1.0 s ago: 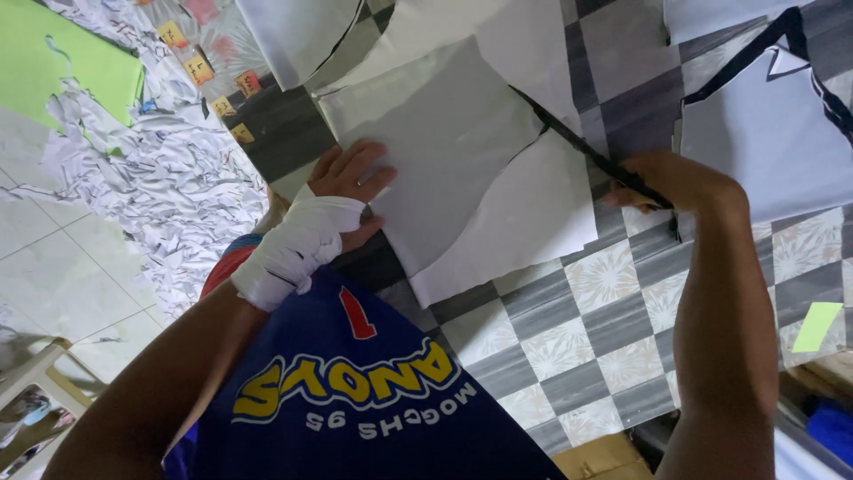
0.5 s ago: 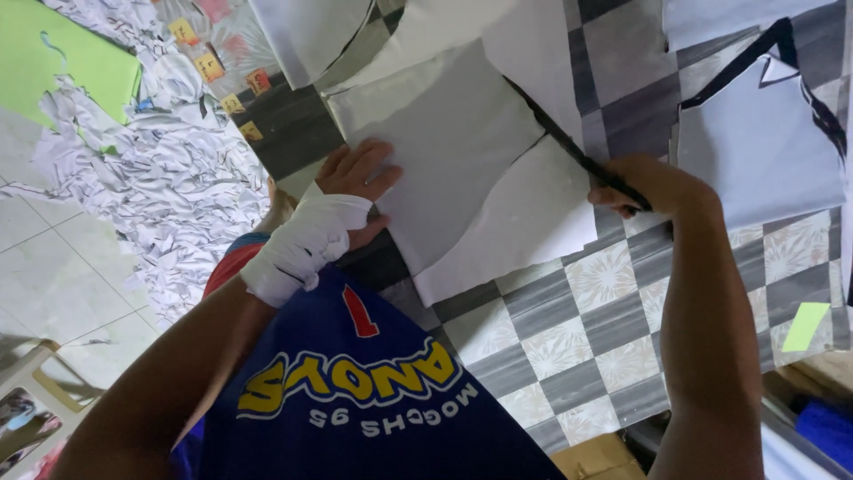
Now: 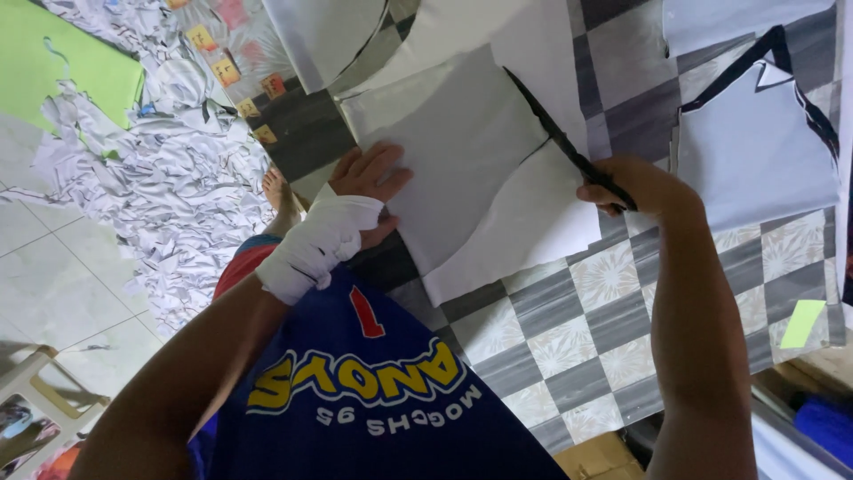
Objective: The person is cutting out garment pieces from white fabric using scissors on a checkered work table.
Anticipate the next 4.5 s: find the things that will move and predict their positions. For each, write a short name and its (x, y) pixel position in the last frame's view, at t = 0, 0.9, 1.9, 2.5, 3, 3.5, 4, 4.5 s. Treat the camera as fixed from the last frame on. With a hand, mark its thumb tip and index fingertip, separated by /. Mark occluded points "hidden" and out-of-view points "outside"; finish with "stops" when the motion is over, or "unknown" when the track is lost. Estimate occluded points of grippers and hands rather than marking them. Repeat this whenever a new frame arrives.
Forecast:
black scissors: (574, 153) (549, 144) (530, 150) (549, 134) (544, 140) (533, 153) (530, 161) (525, 151)
right hand: (578, 197)/(593, 206) (551, 185)/(573, 191) (522, 180)/(546, 193) (542, 173)/(567, 178) (535, 174)/(562, 183) (514, 173)/(538, 190) (507, 173)/(535, 192) (505, 165)/(529, 187)

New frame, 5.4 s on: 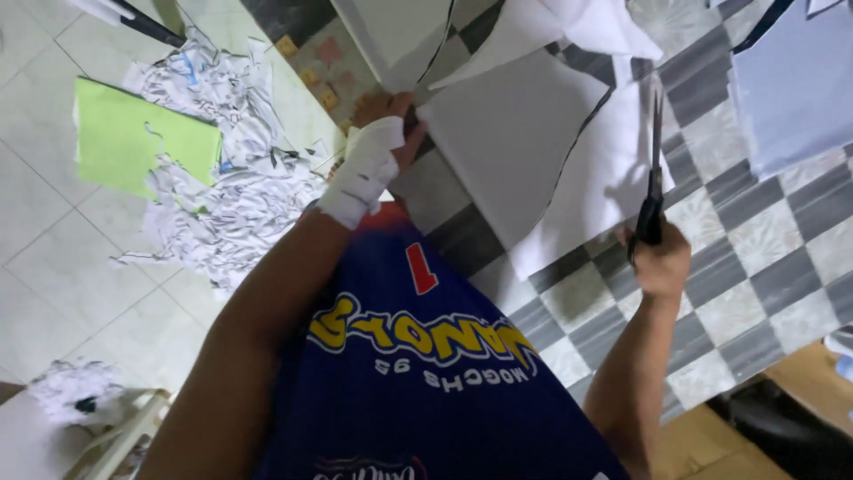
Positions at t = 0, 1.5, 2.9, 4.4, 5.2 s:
black scissors: (654, 187) (609, 286) (609, 286) hidden hidden
light grey cut fabric piece: (513, 140) (417, 133) outside outside outside
left hand: (426, 128)/(412, 104) (417, 143)/(407, 159) outside outside outside
right hand: (614, 225)/(644, 234) (431, 195)/(432, 184) (388, 29)/(388, 48) (455, 69)/(448, 59) (365, 97)/(383, 88)

